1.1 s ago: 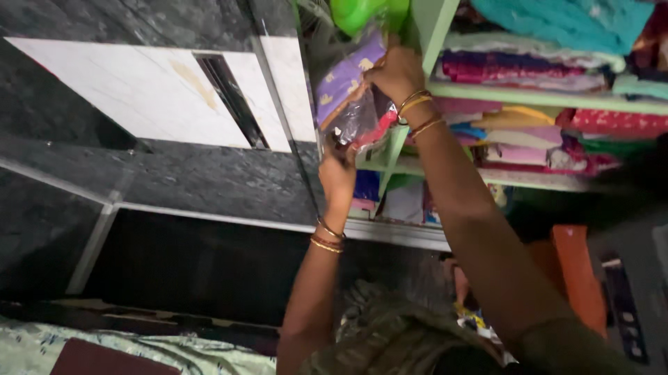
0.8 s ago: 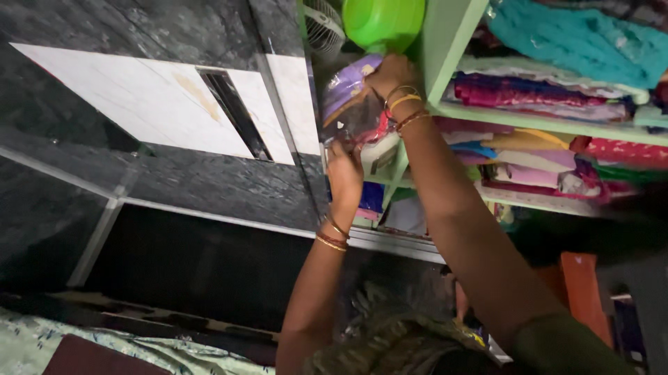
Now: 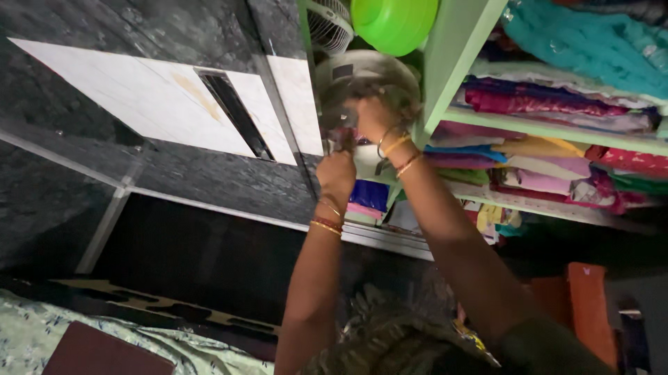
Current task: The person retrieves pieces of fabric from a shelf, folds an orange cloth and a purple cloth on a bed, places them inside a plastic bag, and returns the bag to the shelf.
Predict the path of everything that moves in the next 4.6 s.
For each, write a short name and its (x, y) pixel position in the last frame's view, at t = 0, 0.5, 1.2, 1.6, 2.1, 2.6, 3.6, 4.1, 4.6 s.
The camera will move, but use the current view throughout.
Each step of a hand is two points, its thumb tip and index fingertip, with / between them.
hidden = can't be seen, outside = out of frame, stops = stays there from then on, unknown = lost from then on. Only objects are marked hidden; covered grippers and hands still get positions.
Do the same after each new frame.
clear plastic bag with folded cloths: (360, 109) (365, 110) (357, 142) (357, 142) (357, 142) (357, 142) (357, 142) hidden hidden
grey and white marble-patterned sliding wardrobe door: (193, 135) (193, 135) (193, 135) (193, 135) (193, 135) (193, 135) (252, 163) (276, 160) (310, 223)
left hand: (344, 159)/(345, 162) (354, 206)/(351, 172) (297, 321)/(273, 293) outside/(235, 359) outside/(239, 361) (280, 302)/(245, 276) (312, 232)/(282, 214) (323, 226)/(296, 206) (267, 266)/(223, 246)
right hand: (358, 113)/(349, 106) (362, 127)/(362, 125) (280, 276)/(275, 267) (245, 352)/(238, 348) (251, 353)/(243, 348) (262, 220)/(263, 208) (278, 137)/(273, 123) (317, 149)/(319, 140) (249, 223)/(252, 219)

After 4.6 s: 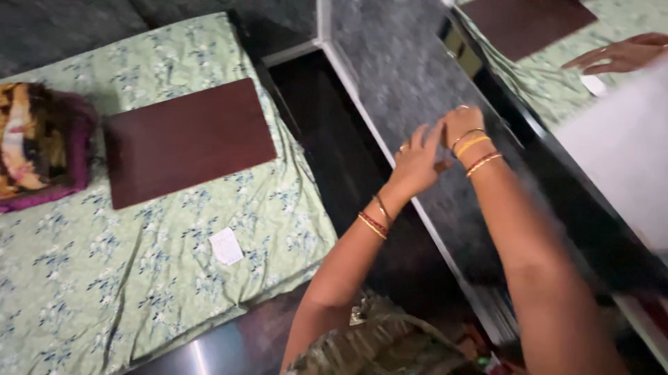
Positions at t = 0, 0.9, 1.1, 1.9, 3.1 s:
grey and white marble-patterned sliding wardrobe door: (522, 167) (498, 99) (514, 122) (529, 202) (541, 212)
left hand: (450, 166)/(439, 120) (388, 132)/(369, 95) (392, 127)/(374, 89) (396, 130)/(383, 96) (387, 114)/(369, 83)
right hand: (445, 127)/(447, 127) (406, 92)/(406, 86) (418, 98)/(415, 96) (412, 141)/(414, 139) (372, 93)/(370, 74)

